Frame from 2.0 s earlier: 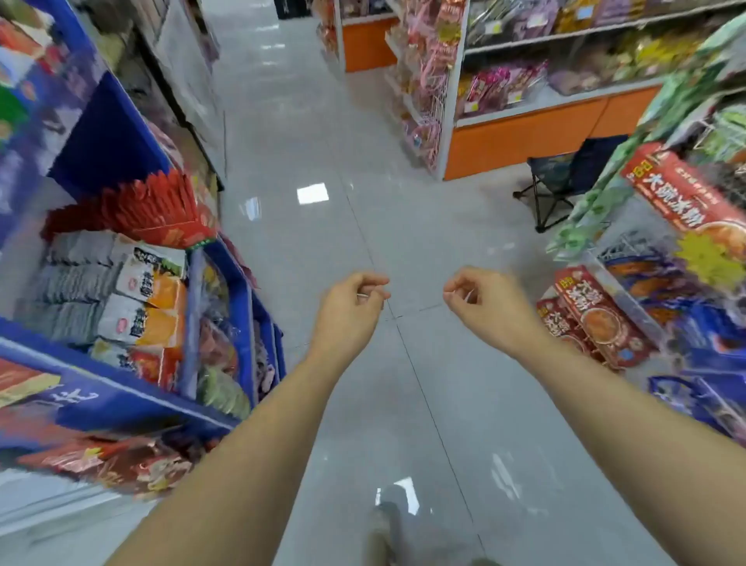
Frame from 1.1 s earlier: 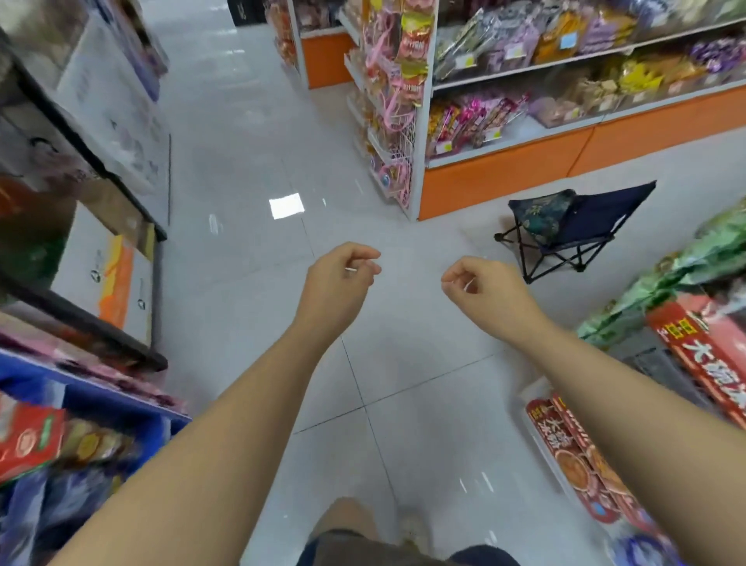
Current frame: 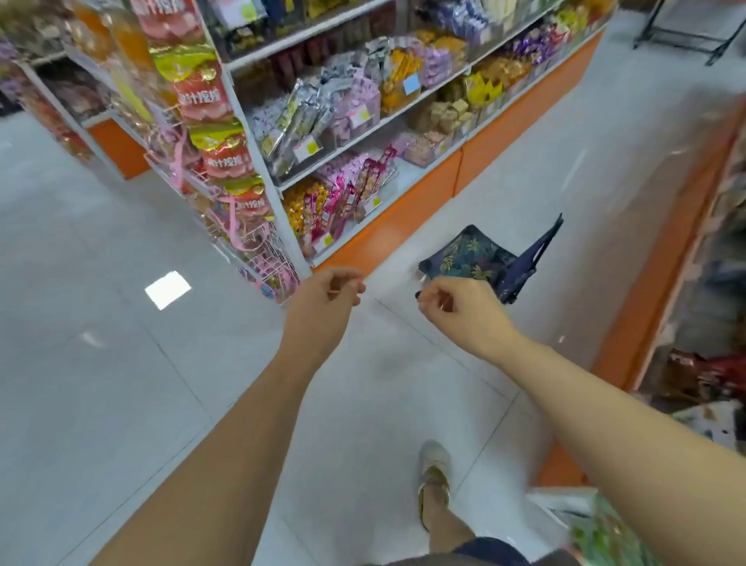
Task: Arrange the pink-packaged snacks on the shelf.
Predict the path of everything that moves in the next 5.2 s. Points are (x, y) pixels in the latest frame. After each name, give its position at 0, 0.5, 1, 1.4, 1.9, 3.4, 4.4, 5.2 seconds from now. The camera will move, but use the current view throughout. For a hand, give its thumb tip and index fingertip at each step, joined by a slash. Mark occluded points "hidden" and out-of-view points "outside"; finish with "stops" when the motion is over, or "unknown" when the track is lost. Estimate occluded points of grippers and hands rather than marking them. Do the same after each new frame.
left hand: (350, 274)/(362, 268) (378, 170)/(388, 162) (371, 93)/(379, 89) (364, 75)/(371, 68) (309, 94)/(316, 82) (347, 102)/(349, 97) (351, 98)/(351, 88) (330, 95)/(328, 89)
right hand: (425, 301)/(421, 308) (441, 186)/(438, 187) (417, 100)/(414, 100) (402, 76)/(403, 75) (350, 84)/(350, 87) (364, 85)/(363, 88) (360, 92)/(350, 87) (331, 88)/(318, 74)

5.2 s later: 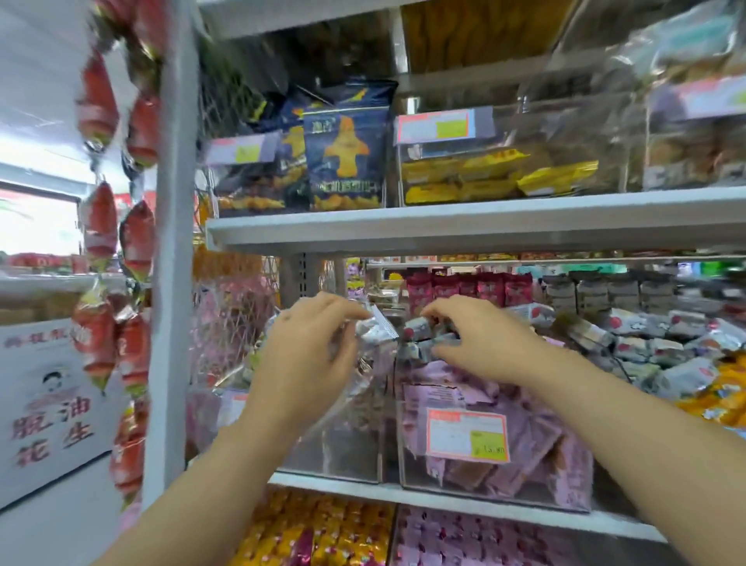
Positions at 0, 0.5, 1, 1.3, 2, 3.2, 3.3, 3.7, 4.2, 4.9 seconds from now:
bunch of long silver snack packs: (367, 344) (282, 343) (236, 349) (209, 340) (209, 342) (219, 352) (220, 351) (230, 346) (207, 342) (210, 345)
handful of small silver snack packets: (420, 338) (415, 354) (417, 322) (362, 305) (374, 338) (374, 338) (374, 338) (374, 338) hidden hidden
handful of small silver snack packets: hidden hidden hidden hidden hidden (446, 341) (447, 341) (449, 309) (337, 303) (353, 314)
left hand: (350, 326)/(363, 318) (412, 370)/(404, 339) (337, 313)/(338, 303) (286, 314)/(289, 302) (303, 326)/(302, 300) (294, 363)/(292, 343) (305, 356)/(305, 338) (334, 345)/(338, 328) (286, 327)/(292, 319) (283, 341)/(291, 325)
right hand: (428, 341)/(416, 307) (413, 360)/(392, 323) (415, 327)/(400, 304) (374, 316)/(349, 298) (357, 334)/(342, 303) (451, 347)/(453, 344) (451, 343)/(455, 345) (440, 313)/(431, 294) (333, 305)/(325, 290) (365, 315)/(353, 308)

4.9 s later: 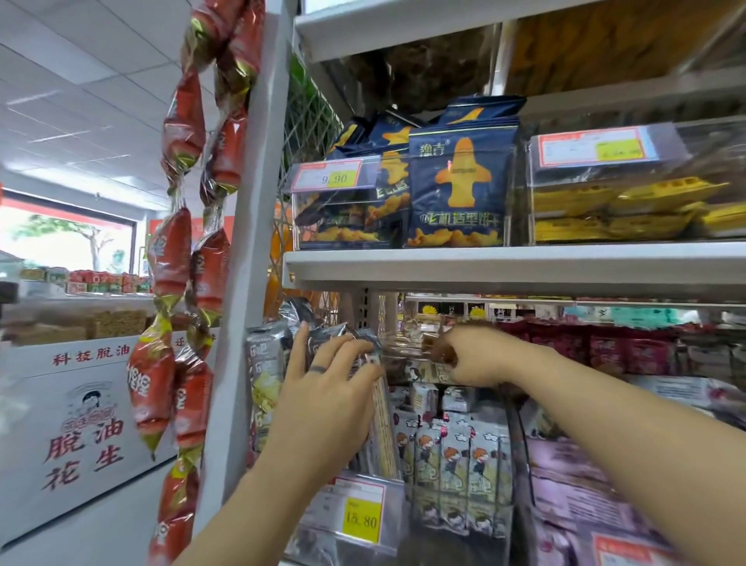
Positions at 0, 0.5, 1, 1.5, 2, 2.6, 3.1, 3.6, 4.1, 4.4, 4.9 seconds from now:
bunch of long silver snack packs: (270, 391) (279, 394) (289, 391) stops
handful of small silver snack packets: (436, 364) (462, 395) hidden hidden hidden hidden hidden hidden hidden hidden hidden
bunch of small silver snack packets: hidden hidden (668, 432) (681, 438) (699, 429) (703, 431) (625, 357) (467, 358) (449, 375) (450, 380) hidden
left hand: (361, 397)/(373, 377) (389, 393)/(395, 380) (607, 378)/(609, 366) (652, 448)/(648, 387) (699, 458)/(668, 406) (704, 467)/(708, 432) (583, 374)/(591, 346) (407, 366)/(429, 325) (403, 365)/(417, 327) (399, 361)/(424, 326) (548, 373)/(553, 359)
right hand: (454, 368)/(434, 356) (483, 367)/(439, 354) (728, 402)/(650, 368) (683, 426)/(633, 379) (684, 401)/(665, 384) (690, 420)/(646, 382) (640, 373)/(610, 326) (474, 354)/(465, 318) (449, 382)/(454, 344) (466, 374)/(453, 346) (635, 394)/(610, 376)

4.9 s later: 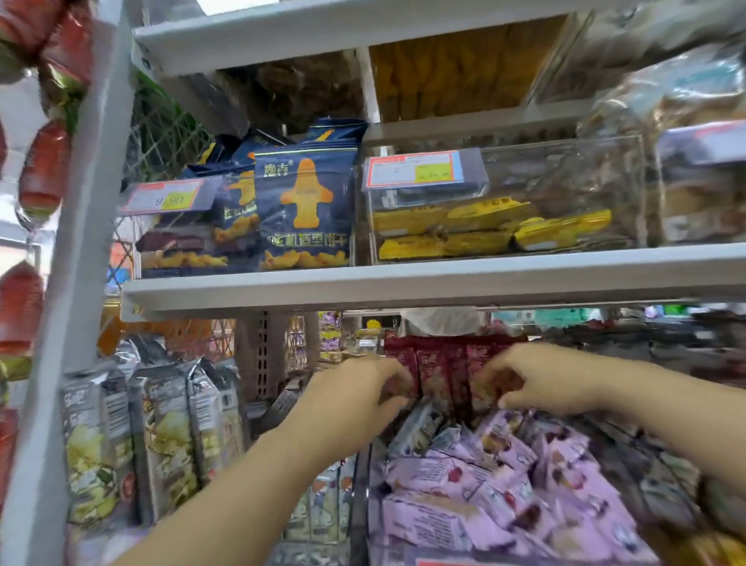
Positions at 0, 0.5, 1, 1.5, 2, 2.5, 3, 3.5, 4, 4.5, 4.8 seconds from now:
few small silver snack packets: (417, 429) (417, 429) (419, 430) (417, 426) (425, 398) (351, 355) (312, 389) (328, 404) (328, 404) hidden hidden
left hand: (408, 390)/(416, 374) (415, 395)/(425, 383) (409, 389)/(420, 383) (408, 391)/(416, 382) (428, 386)/(428, 358) (332, 366)/(345, 325) (257, 395)/(278, 354) (263, 393)/(286, 355) (316, 384)/(313, 348) (457, 400)/(465, 381) (448, 417)/(453, 392)
right hand: (491, 401)/(476, 385) (456, 434)/(433, 400) (450, 438)/(416, 402) (447, 442)/(402, 392) (438, 385)/(404, 352) (374, 368)/(359, 318) (333, 380)/(335, 372) (342, 389)/(320, 373) (374, 384)/(351, 365) (536, 397)/(512, 381) (533, 415)/(512, 396)

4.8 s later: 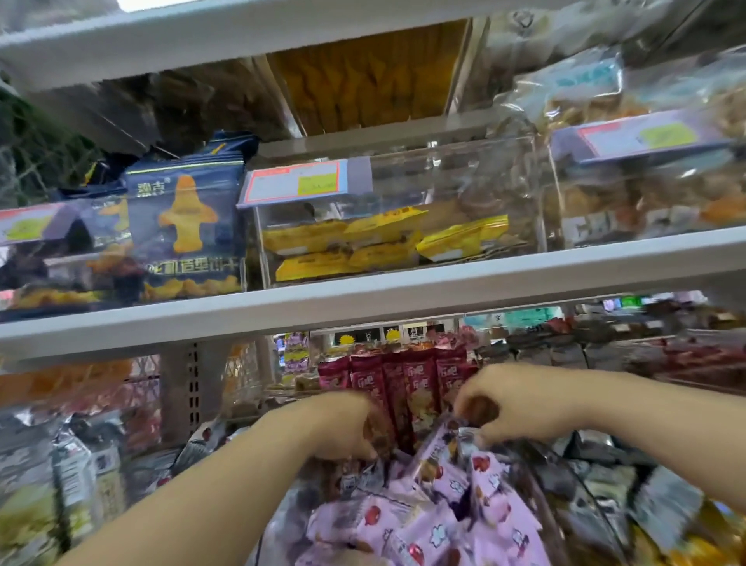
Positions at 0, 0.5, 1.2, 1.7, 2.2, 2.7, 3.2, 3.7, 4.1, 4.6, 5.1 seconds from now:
pair of small silver snack packets: (364, 476) (373, 476) (261, 423) (171, 403) (208, 434) hidden hidden hidden hidden hidden hidden
bunch of pink snack packets: (390, 525) (390, 525) (390, 525) (390, 525) (390, 525) (390, 525) (414, 533) (415, 524) (415, 518) (403, 443) (369, 536)
left hand: (380, 447)/(390, 417) (377, 469)/(379, 463) (225, 384)/(254, 386) (140, 417)/(147, 389) (163, 427)/(183, 419) (316, 450)/(333, 439) outside/(413, 478) outside/(426, 443) outside/(416, 473) (400, 511)/(406, 366) outside/(349, 456)
right hand: (465, 438)/(446, 417) (457, 440)/(440, 440) (319, 381)/(294, 371) (222, 388)/(217, 373) (224, 432)/(216, 379) (394, 484)/(379, 448) outside/(382, 486) (418, 551)/(401, 487) (412, 545)/(390, 476) (402, 458)/(370, 406) outside/(331, 538)

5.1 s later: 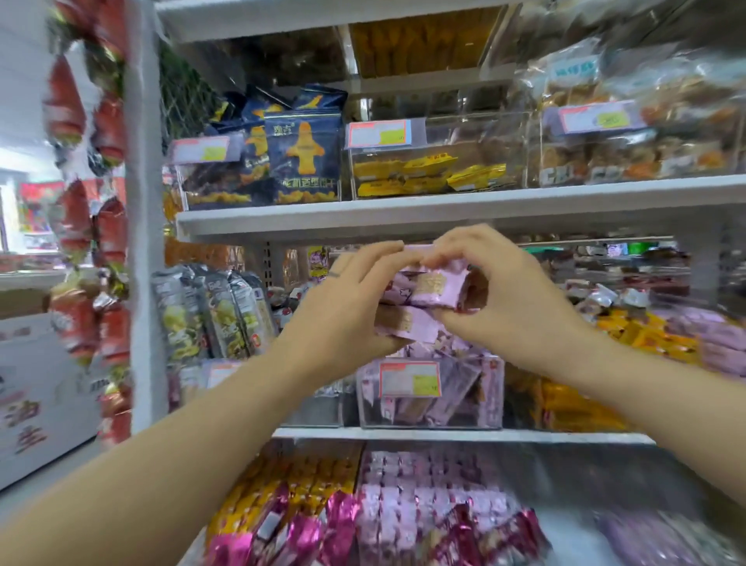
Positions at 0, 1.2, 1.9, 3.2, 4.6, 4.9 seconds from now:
bunch of pink snack packets: (420, 301) (518, 481) (448, 472) (441, 454) hidden hidden
handful of pink snack packets: (466, 329) (466, 329) (466, 329) (466, 329) (459, 314) (458, 311)
left hand: (412, 341)/(426, 250) (424, 510)/(434, 465) (413, 490)/(430, 451) (426, 323)/(435, 306) (455, 337)/(445, 298) (452, 326)/(458, 284)
right hand: (432, 311)/(423, 267) (539, 497)/(543, 472) (463, 489)/(463, 460) (472, 324)/(456, 299) (460, 312)/(446, 296) (460, 320)/(448, 298)

